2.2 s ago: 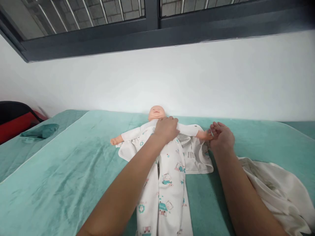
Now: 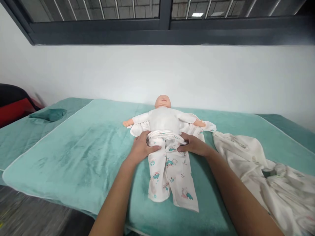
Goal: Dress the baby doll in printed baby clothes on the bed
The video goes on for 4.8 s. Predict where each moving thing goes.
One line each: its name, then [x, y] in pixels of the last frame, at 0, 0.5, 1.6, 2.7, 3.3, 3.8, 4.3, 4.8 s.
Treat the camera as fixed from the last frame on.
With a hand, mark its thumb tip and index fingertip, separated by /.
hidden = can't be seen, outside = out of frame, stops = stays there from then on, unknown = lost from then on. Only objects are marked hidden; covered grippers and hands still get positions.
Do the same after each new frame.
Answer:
white pants with teal print: [170, 165] [169, 169] [168, 180] [178, 230] outside outside outside hidden
left hand: [160, 147]/[152, 133] [155, 145]/[152, 145] [157, 204]/[156, 163] outside/[179, 215] outside unknown
right hand: [177, 150]/[176, 146] [178, 150]/[176, 151] [179, 211]/[178, 164] outside/[187, 231] outside unknown

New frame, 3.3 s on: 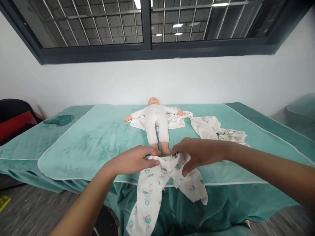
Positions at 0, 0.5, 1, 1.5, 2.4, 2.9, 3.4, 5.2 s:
baby doll: [156, 115] [156, 115] [156, 115] [156, 115] [156, 115] [156, 115] [157, 117] [114, 116]
white pants with teal print: [162, 180] [166, 168] [160, 150] [155, 136] [137, 141] [143, 149] stops
white baby shirt with teal print: [173, 121] [173, 121] [173, 121] [173, 121] [173, 121] [173, 121] [173, 121] [153, 125]
left hand: [160, 162]/[153, 168] [156, 145]/[146, 150] [139, 130]/[130, 135] [142, 102]/[137, 102] [132, 128]/[127, 126] [144, 130]/[141, 126] [153, 117]/[155, 119] [112, 139]/[118, 131]
right hand: [182, 176]/[174, 162] [168, 147]/[177, 142] [176, 124]/[181, 126] [159, 105]/[168, 110] [151, 144]/[149, 143] [159, 126]/[156, 123] [158, 105]/[164, 102] [149, 116]/[153, 116]

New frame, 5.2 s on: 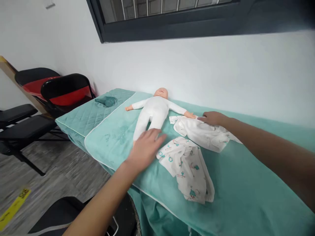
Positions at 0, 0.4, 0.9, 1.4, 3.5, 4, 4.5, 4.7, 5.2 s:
white pants with teal print: [188, 167] [196, 174] [202, 178] [218, 183] hidden hidden outside outside hidden
white baby shirt with teal print: [203, 133] [203, 143] [218, 167] [249, 186] hidden hidden hidden hidden hidden
left hand: [156, 142]/[164, 134] [184, 159]/[193, 144] [192, 168]/[196, 162] [229, 197]/[219, 176] unknown
right hand: [201, 120]/[205, 121] [212, 155]/[205, 154] [241, 202]/[231, 171] unknown

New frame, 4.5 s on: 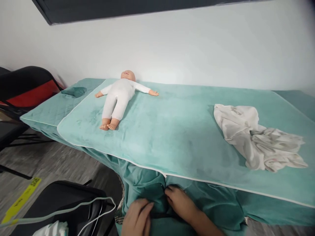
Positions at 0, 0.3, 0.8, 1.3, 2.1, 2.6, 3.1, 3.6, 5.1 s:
right hand: [170, 197]/[165, 199] [173, 191]/[172, 193] [195, 191]/[189, 192] [183, 194]/[178, 194] [188, 183]/[188, 182] [178, 178]/[179, 176] [177, 183]/[176, 177] [180, 183]/[179, 182] [221, 167]/[217, 164]

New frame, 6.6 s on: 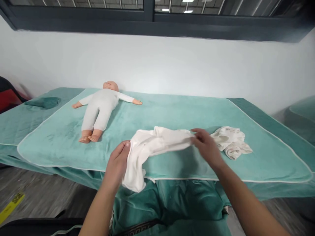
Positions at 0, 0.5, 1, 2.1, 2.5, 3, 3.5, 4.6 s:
cream long-sleeved baby shirt: [155, 146] [160, 159] [154, 128] [159, 122] [159, 123] [160, 120] stops
left hand: [131, 142]/[133, 144] [145, 148]/[144, 148] [100, 122]/[110, 114] [148, 111]/[147, 106] [151, 111]/[148, 108] [151, 109]/[148, 106] [151, 106]/[149, 105] [150, 108]/[149, 109]
right hand: [192, 139]/[191, 132] [169, 148]/[167, 132] [194, 115]/[185, 108] [171, 112]/[170, 105] [165, 111]/[170, 107] [166, 109]/[170, 105] [167, 108]/[171, 104] [165, 109]/[165, 106]

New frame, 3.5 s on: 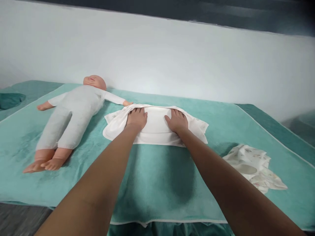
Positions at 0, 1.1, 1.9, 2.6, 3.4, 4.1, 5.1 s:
cream long-sleeved baby shirt: [156, 125] [155, 127] [156, 129] [158, 132] [158, 131] [158, 133] [162, 132]
left hand: [146, 113]/[144, 110] [145, 115]/[144, 115] [142, 154]/[148, 150] [133, 151]/[137, 148] [107, 126]/[104, 118] [107, 127]/[108, 128] [99, 128]/[100, 117]
right hand: [167, 116]/[172, 109] [164, 116]/[164, 112] [170, 148]/[167, 140] [183, 152]/[182, 155] [211, 123]/[212, 119] [206, 122]/[202, 119] [137, 127]/[140, 121]

